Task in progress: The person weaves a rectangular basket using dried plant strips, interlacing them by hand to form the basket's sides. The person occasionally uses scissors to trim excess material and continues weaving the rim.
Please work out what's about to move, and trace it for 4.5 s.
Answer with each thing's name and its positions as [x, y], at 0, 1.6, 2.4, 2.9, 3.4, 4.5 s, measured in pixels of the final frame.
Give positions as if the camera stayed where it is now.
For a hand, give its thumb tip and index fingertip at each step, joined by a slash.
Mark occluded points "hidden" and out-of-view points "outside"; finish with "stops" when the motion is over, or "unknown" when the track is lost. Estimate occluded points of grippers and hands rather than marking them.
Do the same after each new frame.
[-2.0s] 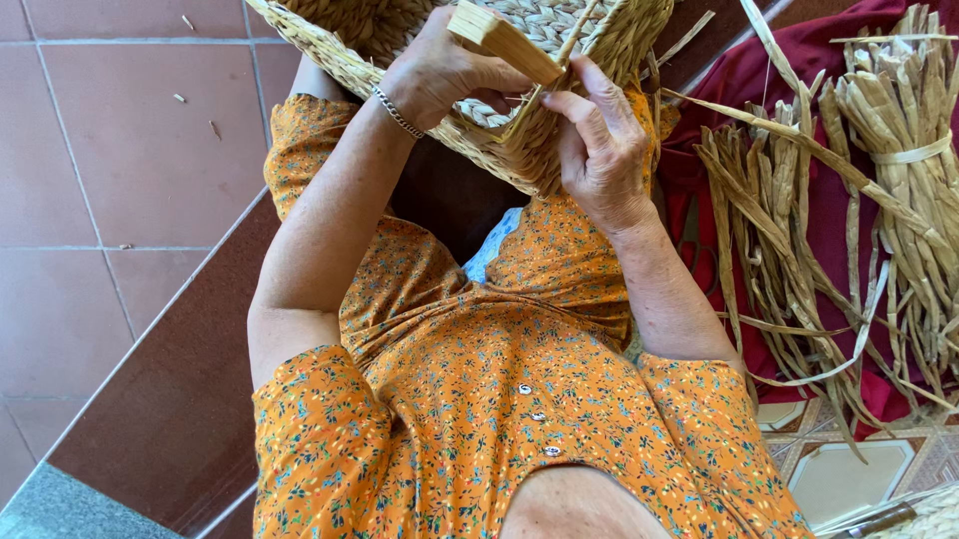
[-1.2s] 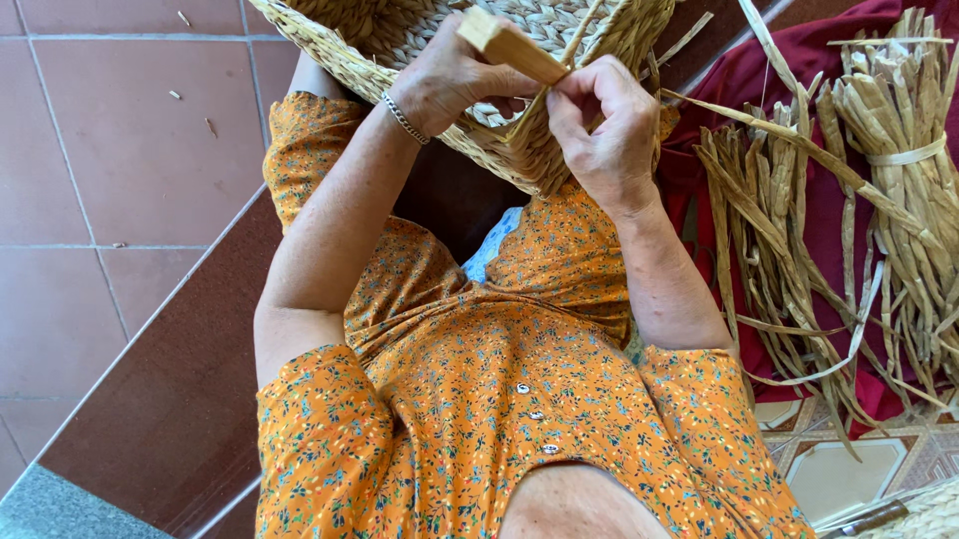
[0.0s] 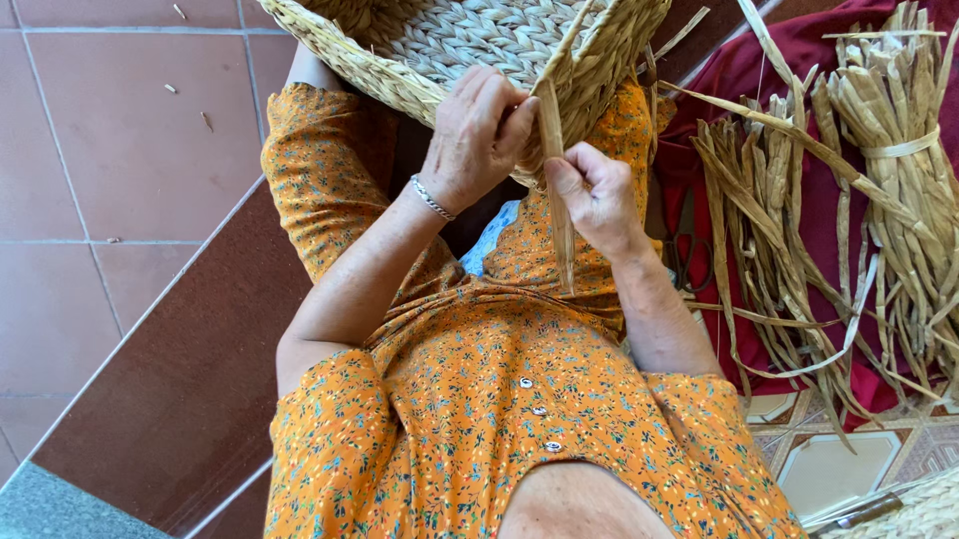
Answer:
rectangular woven basket: [472, 52] [485, 63] [478, 53] [478, 51] [474, 43] outside
flat dried plant strip: [557, 180] [499, 39] [507, 76] [511, 81] [524, 68] [562, 160]
left hand: [532, 102]/[517, 104] outside/[446, 10] [507, 102]/[505, 74] [514, 109]/[513, 84] [522, 105]/[515, 89] [517, 101]/[505, 70]
right hand: [552, 166]/[558, 182] [554, 125]/[538, 96] [547, 124]/[537, 96] [547, 125]/[534, 95] [531, 116]/[549, 95] [605, 216]/[604, 218]

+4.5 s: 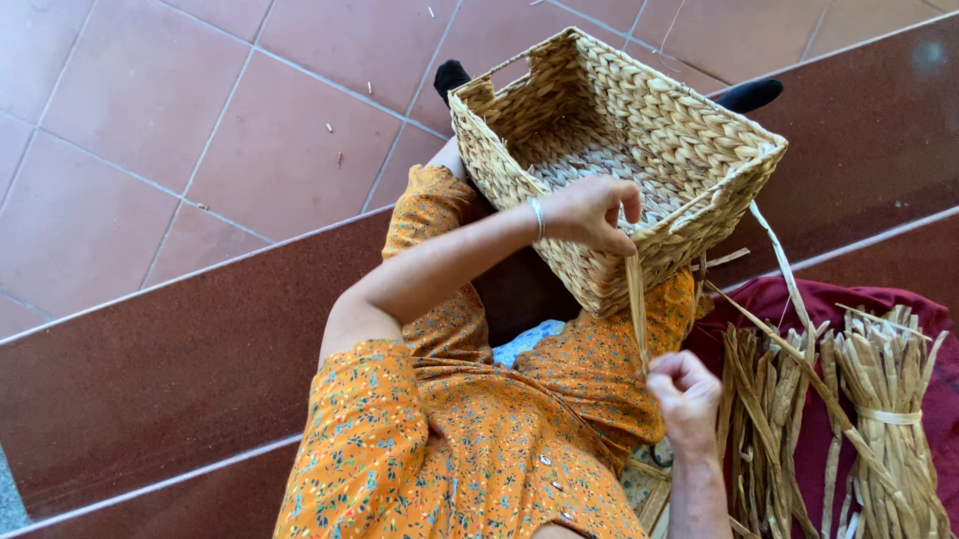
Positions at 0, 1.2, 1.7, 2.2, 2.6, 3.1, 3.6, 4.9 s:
rectangular woven basket: [607, 157] [618, 163] [615, 143] [630, 188] [629, 219] [632, 219] [626, 218] [622, 212]
flat dried plant strip: [638, 307] [633, 305] [619, 290] [588, 264] [610, 203] [623, 211] [629, 235] [633, 236]
left hand: [627, 250]/[625, 227] [640, 230]/[620, 226] [635, 220]/[619, 218] [631, 232]/[643, 209] [601, 177]/[570, 136] [593, 181]/[596, 173] [629, 245]/[634, 228] [621, 254]/[634, 240]
right hand: [652, 367]/[652, 368] [633, 260]/[633, 258] [626, 263]/[624, 269] [622, 282]/[619, 286] [643, 265]/[664, 249] [618, 279]/[649, 258] [617, 280]/[644, 260] [635, 263]/[653, 260]

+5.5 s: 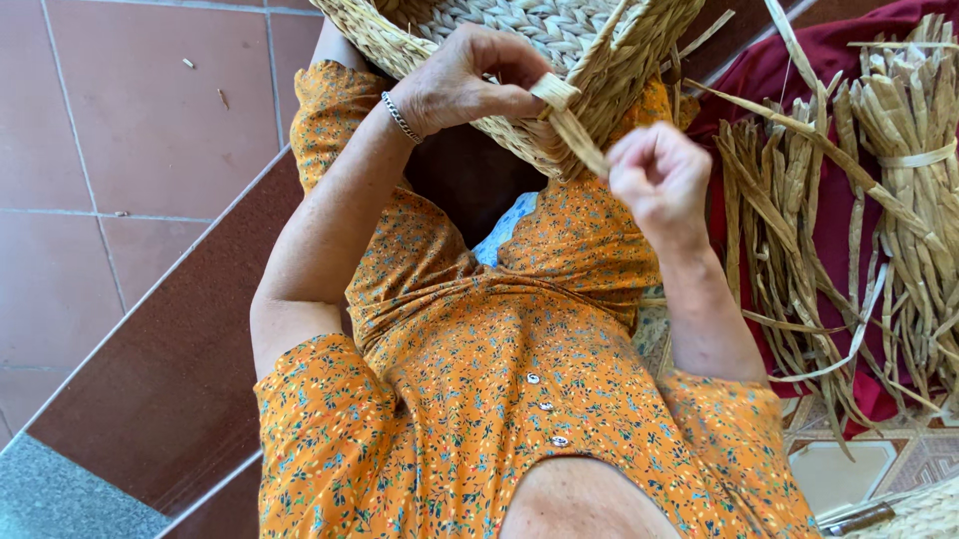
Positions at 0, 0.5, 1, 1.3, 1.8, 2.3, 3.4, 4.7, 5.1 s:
rectangular woven basket: [509, 45] [510, 43] [511, 36] [507, 33] [517, 28] [463, 40] [509, 100] [499, 97] [501, 93]
flat dried plant strip: [574, 132] [566, 162] [558, 152] [563, 139] [488, 43] outside outside outside outside
left hand: [532, 106]/[547, 87] [562, 94]/[550, 91] [554, 126]/[544, 92] [538, 148]/[552, 73] [491, 51]/[493, 31] outside [613, 17]/outside outside outside
right hand: [624, 169]/[625, 173] [603, 180]/[601, 150] [549, 159]/[567, 187] [551, 170]/[569, 184] [536, 142]/[625, 65] [622, 51]/outside outside outside outside

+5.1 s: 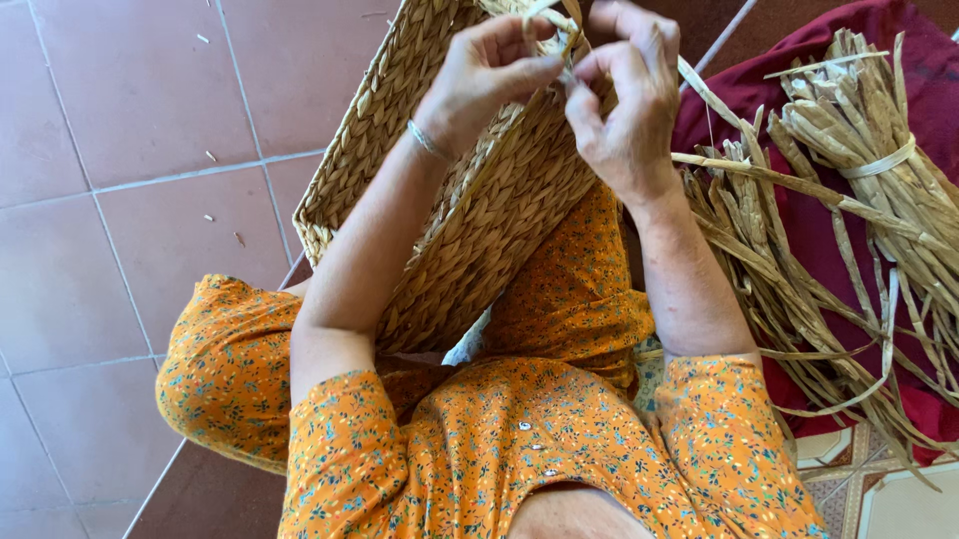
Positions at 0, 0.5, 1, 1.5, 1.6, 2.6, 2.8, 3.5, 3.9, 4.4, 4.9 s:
flat dried plant strip: [551, 21] [617, 101] [508, 10] [551, 25] [544, 39] [544, 32] [543, 37] [576, 115] [539, 71] [521, 73] [537, 67]
left hand: [555, 67]/[556, 27] [560, 87]/[559, 45] [548, 16]/[549, 0] [504, 43]/outside [521, 54]/[535, 6] [534, 52]/[528, 24] [542, 51]/[539, 34] [545, 94]/[552, 33] [533, 68]/[535, 57] [513, 96]/[522, 59] [514, 67]/[517, 57]
right hand: [582, 74]/[590, 76] [675, 152]/[682, 161] [624, 66]/[631, 25] [568, 67]/[587, 40] [568, 69]/[586, 40] [553, 77]/[568, 61] [557, 82]/[570, 67] [610, 161]/[616, 165] [568, 80]/[583, 61] [554, 98]/[583, 24] [555, 91]/[585, 24]

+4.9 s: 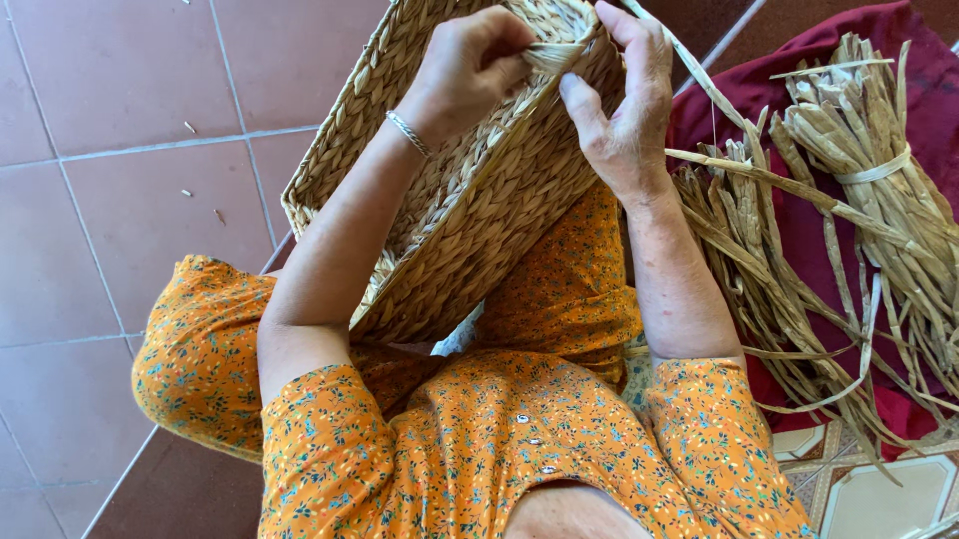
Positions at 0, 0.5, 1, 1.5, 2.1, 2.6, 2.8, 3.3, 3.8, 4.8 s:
flat dried plant strip: [551, 57] [557, 59] [556, 62] [570, 95] [566, 106] [547, 78] [543, 78] [544, 80] [552, 83] hidden
left hand: [527, 55]/[531, 45] [536, 78]/[537, 57] [543, 82]/[546, 56] [552, 100]/[546, 54] [537, 112]/[542, 70] [527, 73]/[532, 70] [532, 75]/[537, 55] [536, 92]/[542, 72] [537, 87]/[541, 80] [528, 84]/[530, 78]
right hand: [570, 84]/[607, 16] [562, 95]/[608, 22] [558, 109]/[572, 94] [596, 107]/[604, 112] [581, 128]/[584, 133] [560, 83]/[591, 17] [551, 96]/[593, 20] [541, 110]/[596, 28] [552, 121]/[585, 45] [555, 116]/[589, 50]

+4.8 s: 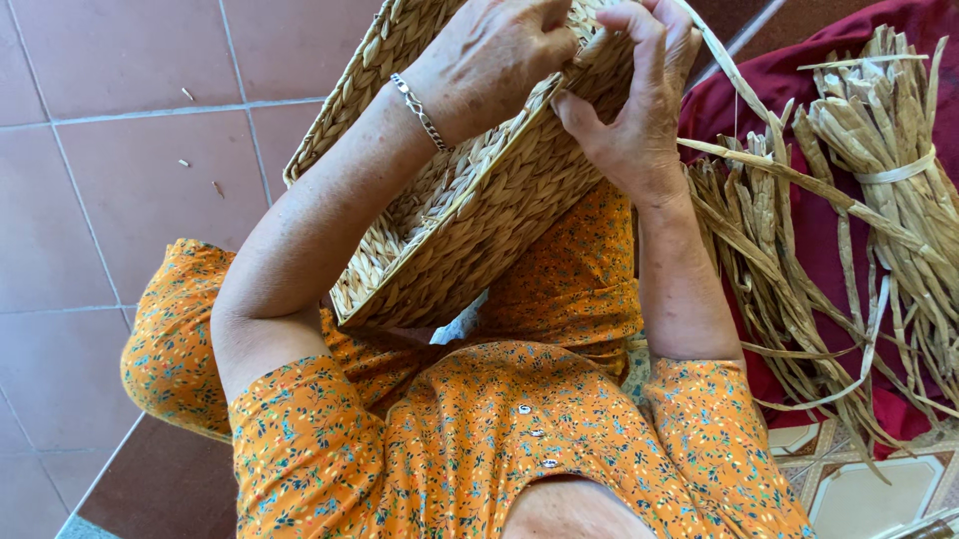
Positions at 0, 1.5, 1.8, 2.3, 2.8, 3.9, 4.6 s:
rectangular woven basket: [465, 162] [467, 156] [467, 156] [473, 166] [474, 166] [508, 148] [498, 165]
long tapered dried plant strip: [833, 193] [833, 193] [833, 193] [833, 193] [833, 193] [885, 213] [761, 158]
left hand: [542, 64]/[545, 57] [548, 76]/[552, 70] [551, 79]/[558, 71] [553, 83]/[558, 59] [555, 71]/[558, 46] [537, 57]/[527, 68] [543, 51]/[553, 62]
right hand: [568, 100]/[609, 30] [559, 85]/[581, 81] [564, 85]/[578, 91] [573, 84]/[585, 91] [570, 74]/[583, 77] [691, 122]/[686, 132] [611, 77]/[609, 75]

